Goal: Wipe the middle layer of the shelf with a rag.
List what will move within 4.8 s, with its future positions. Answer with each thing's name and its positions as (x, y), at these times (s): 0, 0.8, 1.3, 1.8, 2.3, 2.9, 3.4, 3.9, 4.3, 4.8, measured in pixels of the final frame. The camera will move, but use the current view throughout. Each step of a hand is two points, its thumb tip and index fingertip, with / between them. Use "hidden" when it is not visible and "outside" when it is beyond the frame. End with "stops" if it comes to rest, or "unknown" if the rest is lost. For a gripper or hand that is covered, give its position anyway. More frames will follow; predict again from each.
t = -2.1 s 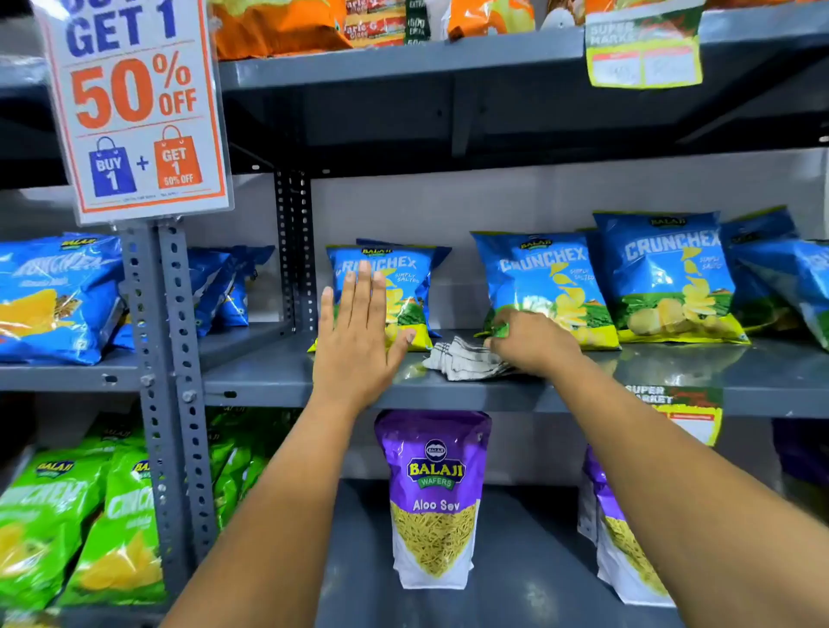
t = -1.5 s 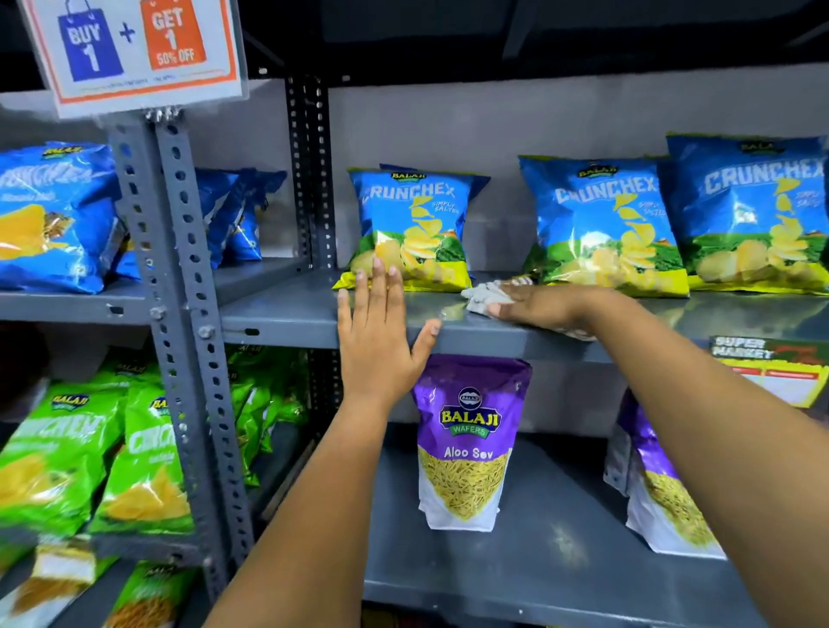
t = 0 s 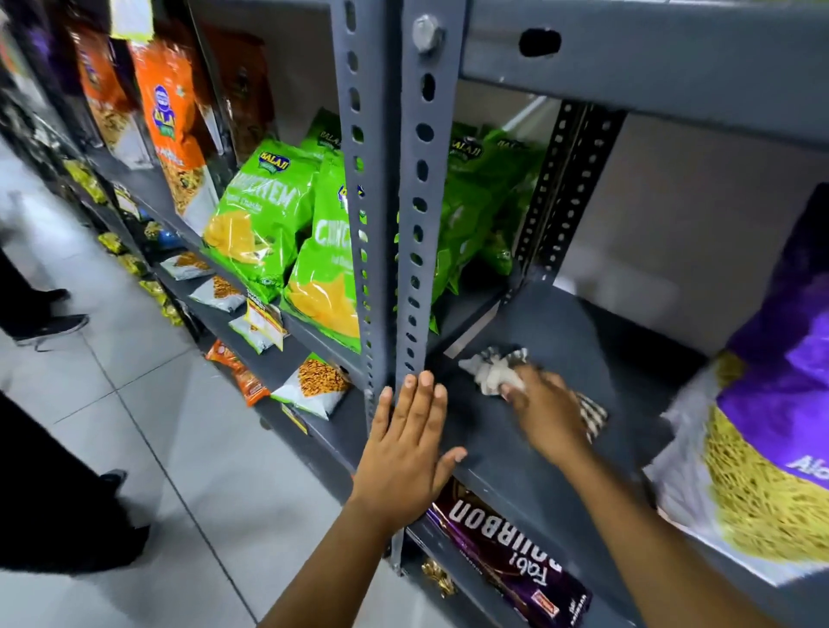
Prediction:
checkered white rag: (525, 385) (507, 390) (515, 409) (503, 420) (509, 401) (550, 526) (596, 401) (575, 380) (578, 489) outside
left hand: (460, 438)/(436, 378) (453, 340)/(389, 282) (457, 340)/(391, 282) (454, 340)/(389, 283) (450, 338)/(389, 281) (498, 426)/(488, 379) (502, 438)/(493, 387) (493, 438)/(480, 410) (493, 433)/(481, 392) (672, 571)/(617, 482)
right hand: (508, 387)/(517, 372) (498, 375)/(491, 363) (489, 399)/(480, 382) (475, 423)/(462, 401) (466, 412)/(468, 397) (526, 551)/(520, 522) (598, 383)/(600, 370) (546, 385)/(564, 364) (549, 507)/(566, 463) outside

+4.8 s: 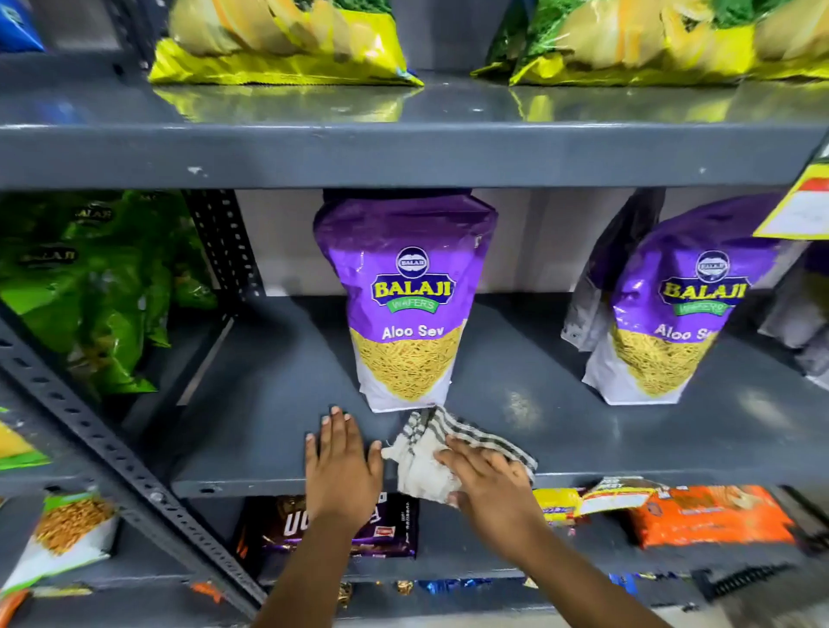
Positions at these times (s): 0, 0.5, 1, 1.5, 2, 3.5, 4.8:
checkered white rag: (451, 456) (512, 314) (493, 321) (504, 389) (523, 410) (630, 458) (793, 443)
left hand: (374, 440)/(342, 410) (396, 439)/(372, 435) (396, 445)/(375, 438) (395, 440)/(370, 429) (395, 435)/(364, 417) (393, 442)/(361, 420) (591, 414)/(548, 394)
right hand: (446, 524)/(435, 463) (535, 319)/(518, 295) (473, 331)/(478, 316) (496, 397)/(483, 383) (467, 441)/(475, 395) (585, 473)/(577, 418) (760, 461)/(727, 430)

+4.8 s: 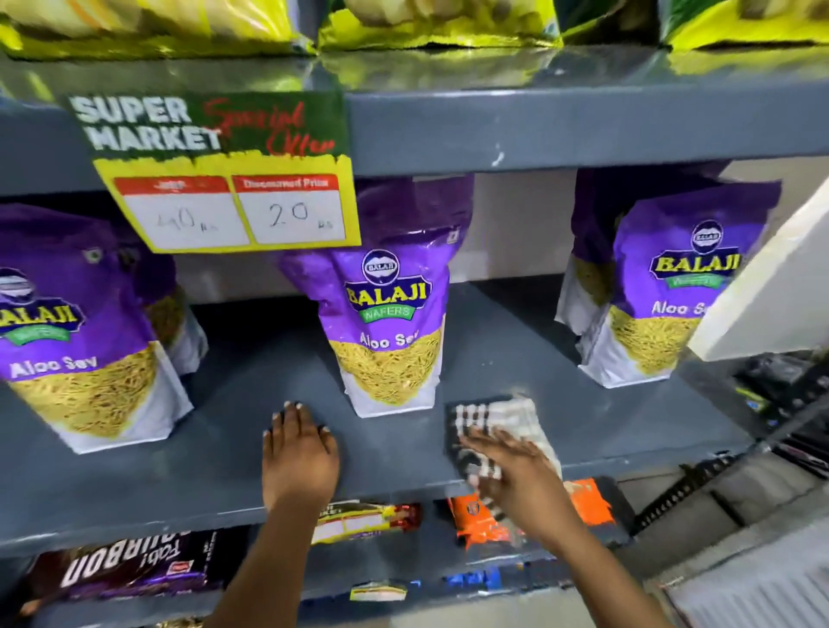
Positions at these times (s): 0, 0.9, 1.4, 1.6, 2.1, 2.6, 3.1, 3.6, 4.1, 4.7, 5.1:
checkered white rag: (505, 447) (474, 327) (505, 399) (505, 408) (631, 507) (517, 417) (489, 353) (494, 329) (583, 433) (416, 483) (194, 500)
left hand: (319, 431)/(297, 409) (321, 430)/(297, 410) (320, 433)/(296, 411) (318, 429)/(295, 411) (319, 432)/(295, 408) (321, 429)/(298, 417) (325, 429)/(305, 423) (327, 433)/(308, 431) (322, 430)/(299, 414) (118, 515)/(108, 514) (21, 519)/(13, 507)
right hand: (462, 472)/(456, 435) (448, 343)/(454, 332) (487, 410)/(507, 399) (462, 376)/(507, 350) (581, 491)/(594, 465) (477, 454)/(497, 403) (459, 362)/(475, 335) (459, 334)/(480, 315) (542, 467)/(558, 416) (367, 490)/(388, 433) (141, 523)/(157, 456)

